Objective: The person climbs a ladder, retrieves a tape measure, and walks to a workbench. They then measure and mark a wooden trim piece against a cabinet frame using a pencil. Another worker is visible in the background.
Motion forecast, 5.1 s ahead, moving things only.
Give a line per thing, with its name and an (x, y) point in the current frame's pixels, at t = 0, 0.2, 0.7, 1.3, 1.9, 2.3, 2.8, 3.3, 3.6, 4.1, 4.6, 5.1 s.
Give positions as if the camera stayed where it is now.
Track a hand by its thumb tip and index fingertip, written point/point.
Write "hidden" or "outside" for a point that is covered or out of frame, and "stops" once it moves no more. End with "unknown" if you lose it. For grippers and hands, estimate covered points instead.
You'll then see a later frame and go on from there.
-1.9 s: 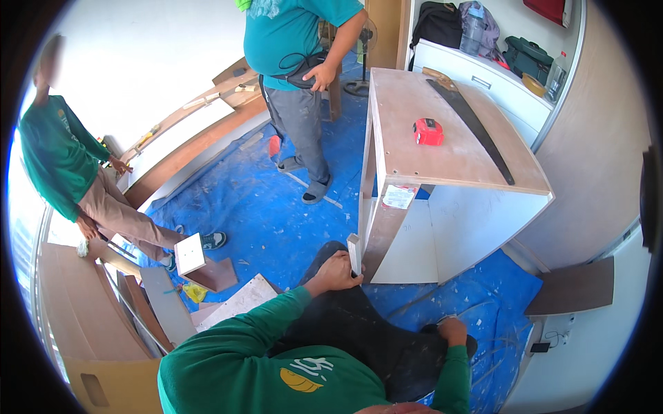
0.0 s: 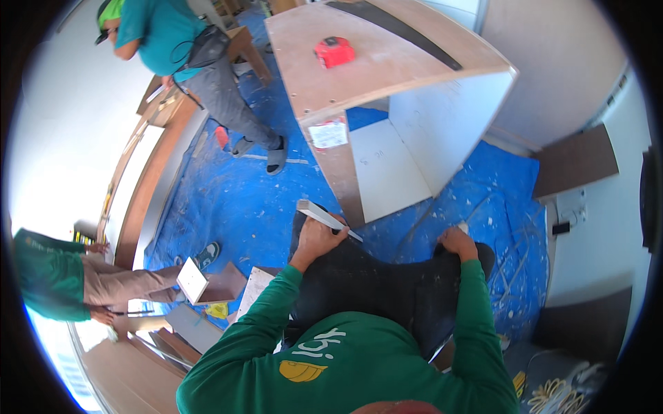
long wooden trim strip: (331, 220) (331, 221) (328, 223) (417, 147) (441, 143) (449, 128) (462, 142) stops
left hand: (347, 229)/(341, 221) (346, 229)/(339, 221) (346, 230)/(338, 223) (425, 181)/(416, 166) (455, 163)/(443, 152) (460, 148)/(449, 138) (462, 152)/(455, 144) (464, 155)/(458, 149) stops
right hand: (439, 238)/(445, 240) (436, 239)/(443, 241) (435, 239)/(442, 240) (435, 227)/(440, 229) (435, 241)/(438, 244) (456, 252)/(458, 256) (450, 249)/(453, 253) (447, 245)/(450, 248) stops

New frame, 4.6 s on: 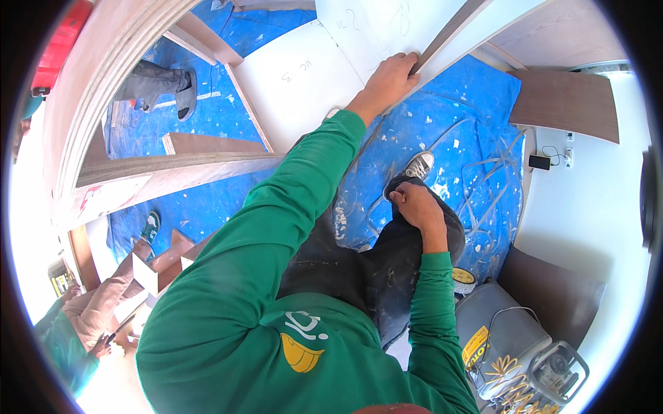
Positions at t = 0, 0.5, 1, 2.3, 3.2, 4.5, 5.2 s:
long wooden trim strip: (424, 58) (424, 62) (426, 59) (437, 56) (424, 51) (470, 35) (464, 45)
left hand: (420, 76)/(413, 63) (421, 77)/(414, 65) (420, 79)/(411, 68) (432, 74)/(422, 61) (418, 68)/(411, 55) (464, 52)/(457, 19) (465, 57)/(456, 39)

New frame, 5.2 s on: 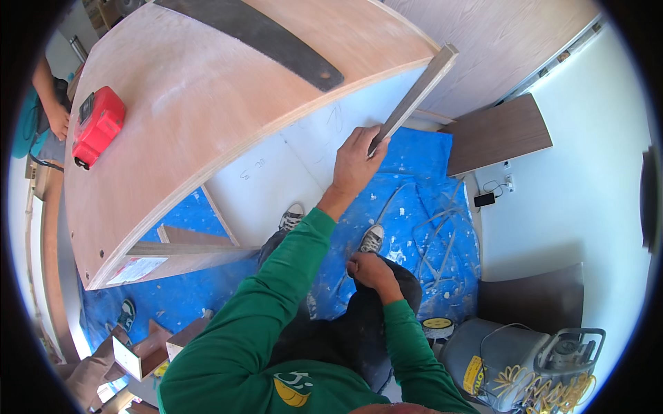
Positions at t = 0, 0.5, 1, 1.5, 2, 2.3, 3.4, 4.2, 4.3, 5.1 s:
long wooden trim strip: (385, 131) (390, 130) (394, 127) (396, 126) (401, 124) (456, 69) (370, 152) (374, 145) (378, 142) (381, 137)
yellow pencil: hidden (416, 218) (436, 212) (433, 219) (446, 201) (493, 83) (484, 77) stops
left hand: (387, 141)/(378, 128) (390, 138)/(382, 128) (393, 138)/(385, 126) (393, 140)/(386, 127) (395, 137)/(387, 125) (395, 137)/(385, 124) (381, 157)/(370, 151) (385, 151)/(372, 143) (387, 149)/(375, 141) (389, 145)/(378, 138)
right hand: (350, 262)/(354, 261) (399, 203)/(402, 199) (419, 193)/(423, 187) (418, 204)/(426, 195) (433, 183)/(443, 169) (456, 64)/(476, 60) (449, 59)/(464, 62) stops

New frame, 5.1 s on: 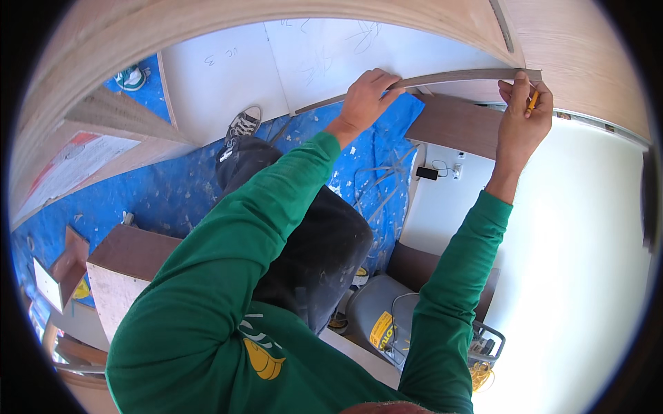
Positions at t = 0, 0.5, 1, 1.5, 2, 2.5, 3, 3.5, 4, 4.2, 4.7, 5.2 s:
long wooden trim strip: (409, 82) (411, 82) (412, 82) (414, 82) (410, 83) (413, 79) (429, 73) (435, 71) (440, 67) stops
yellow pencil: (532, 101) (533, 102) (531, 102) (533, 102) (531, 103) (457, 123) (424, 56) hidden hidden hidden hidden (484, 57)
left hand: (404, 92)/(396, 80) (403, 92)/(397, 79) (403, 92)/(397, 79) (402, 91)/(397, 79) (401, 92)/(396, 81) (398, 93)/(393, 81) (392, 95)/(387, 85) (392, 93)/(387, 83) stops
right hand: (520, 72)/(521, 79) (520, 73)/(521, 79) (519, 73)/(521, 79) (519, 72)/(520, 81) (520, 73)/(522, 78) (454, 127)/(457, 111) (439, 58)/(437, 44) (470, 46)/(473, 31) (485, 53)/(482, 44) (486, 54)/(482, 47) (485, 56)/(482, 46) (480, 56)/(476, 48)

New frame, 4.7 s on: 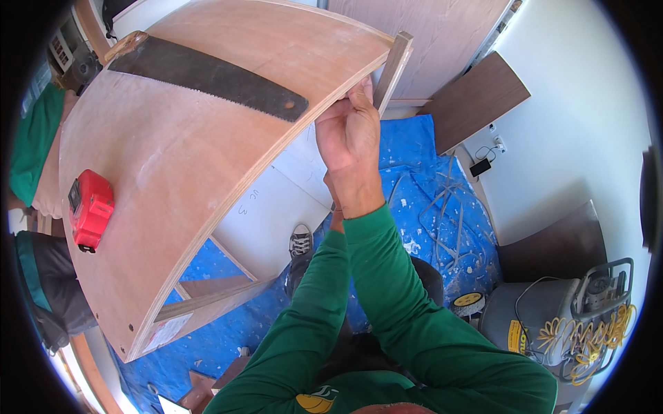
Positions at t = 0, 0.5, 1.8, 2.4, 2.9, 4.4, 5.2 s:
long wooden trim strip: (383, 95) (384, 94) (396, 217) (391, 219) (349, 163) (350, 152) (347, 149)
yellow pencil: hidden (372, 74) (475, 261) (445, 268) (446, 265) (452, 268) (453, 267)
left hand: (365, 152)/(357, 147) (366, 152)/(357, 147) (394, 226)/(386, 219) (389, 234)/(381, 226) (358, 179)/(348, 172) (354, 165)/(344, 160) (353, 160)/(341, 157)
right hand: (370, 72)/(358, 70) (368, 77)/(359, 74) (468, 267)/(460, 266) (445, 274)/(440, 274) (447, 273)/(443, 274) (453, 272)/(450, 275) (453, 272)/(450, 274)

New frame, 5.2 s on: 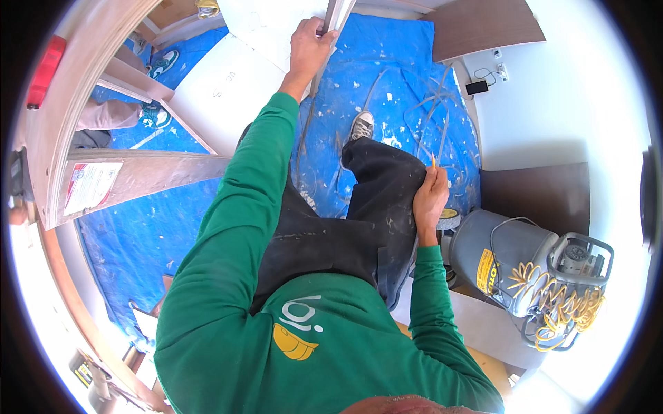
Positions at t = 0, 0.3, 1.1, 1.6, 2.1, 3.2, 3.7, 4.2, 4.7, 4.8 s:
long wooden trim strip: (331, 21) (333, 24) (337, 28) (340, 22) (346, 15) (347, 19) (348, 8) outside stops
yellow pencil: (434, 164) (434, 163) (433, 163) (432, 160) (431, 162) (408, 129) (413, 131) (411, 131) outside outside
left hand: (336, 32)/(324, 28) (337, 39)/(326, 34) (337, 41)/(328, 34) (342, 33)/(332, 26) (347, 27)/(337, 17) (347, 32)/(337, 24) (354, 15)/(343, 6) outside outside outside
right hand: (433, 168)/(429, 171) (433, 167)/(430, 171) (432, 167)/(430, 172) (432, 167)/(431, 171) (431, 165)/(430, 170) (404, 131)/(406, 141) (409, 132)/(406, 137) (407, 131)/(407, 142) outside outside

